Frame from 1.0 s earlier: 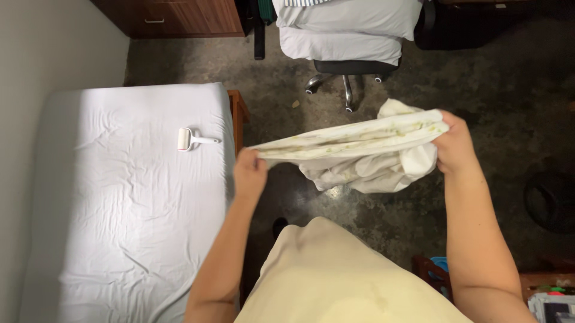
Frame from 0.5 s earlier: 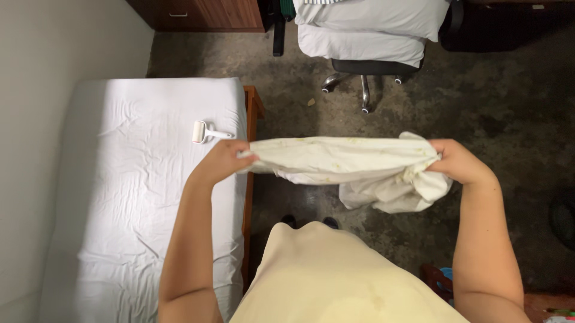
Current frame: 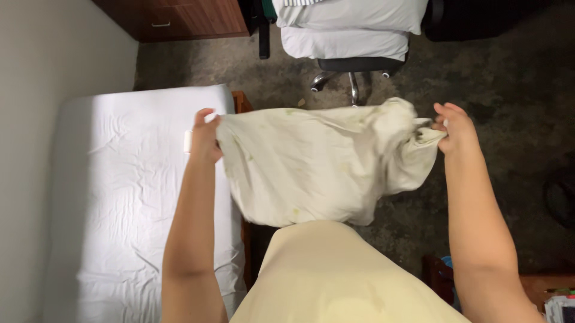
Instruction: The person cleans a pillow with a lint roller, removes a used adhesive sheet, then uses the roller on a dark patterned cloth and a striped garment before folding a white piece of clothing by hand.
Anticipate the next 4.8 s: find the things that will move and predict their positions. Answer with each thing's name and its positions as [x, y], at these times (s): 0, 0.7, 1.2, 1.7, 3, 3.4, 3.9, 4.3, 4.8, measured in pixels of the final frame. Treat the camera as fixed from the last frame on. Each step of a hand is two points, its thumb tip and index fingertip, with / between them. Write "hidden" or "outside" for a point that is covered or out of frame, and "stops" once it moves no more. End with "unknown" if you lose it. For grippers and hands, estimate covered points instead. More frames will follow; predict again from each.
white cloth with faint green print: [323, 161] [319, 144] [339, 184] [328, 200] [319, 182] [308, 183] [306, 188] [308, 175] [298, 169]
left hand: [224, 120]/[221, 118] [371, 179]/[361, 157] [352, 172]/[344, 165] [343, 186]/[335, 179] [318, 191]/[321, 179] [273, 171]/[282, 159] [204, 177]/[200, 167] [196, 172]/[193, 168] [319, 191]/[316, 168]
right hand: [435, 111]/[441, 104] [373, 149]/[376, 146] [355, 176]/[359, 161] [344, 184]/[344, 174] [319, 192]/[323, 184] [344, 200]/[343, 190] [412, 194]/[413, 192] [430, 170]/[424, 164] [357, 179]/[348, 172]

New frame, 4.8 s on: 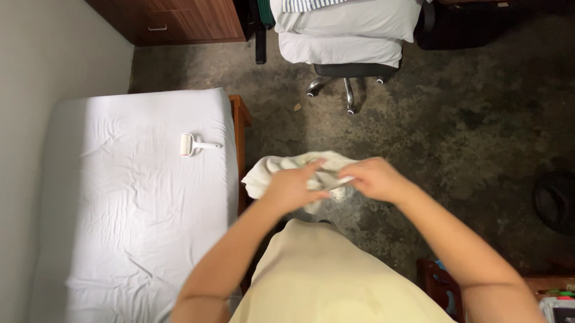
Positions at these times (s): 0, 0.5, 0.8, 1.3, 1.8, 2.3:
white cloth with faint green print: [296, 170] [320, 198] [321, 191] [310, 186] [308, 188] [309, 201]
left hand: [317, 193]/[314, 170] [317, 182]/[316, 195] [316, 181]/[317, 194] [324, 197]/[319, 209] [320, 202]/[307, 212] [338, 214]/[329, 218]
right hand: [355, 181]/[346, 174] [333, 192]/[320, 176] [341, 179]/[349, 182] [345, 175]/[346, 172] [338, 165]/[333, 164] [318, 194]/[316, 181]

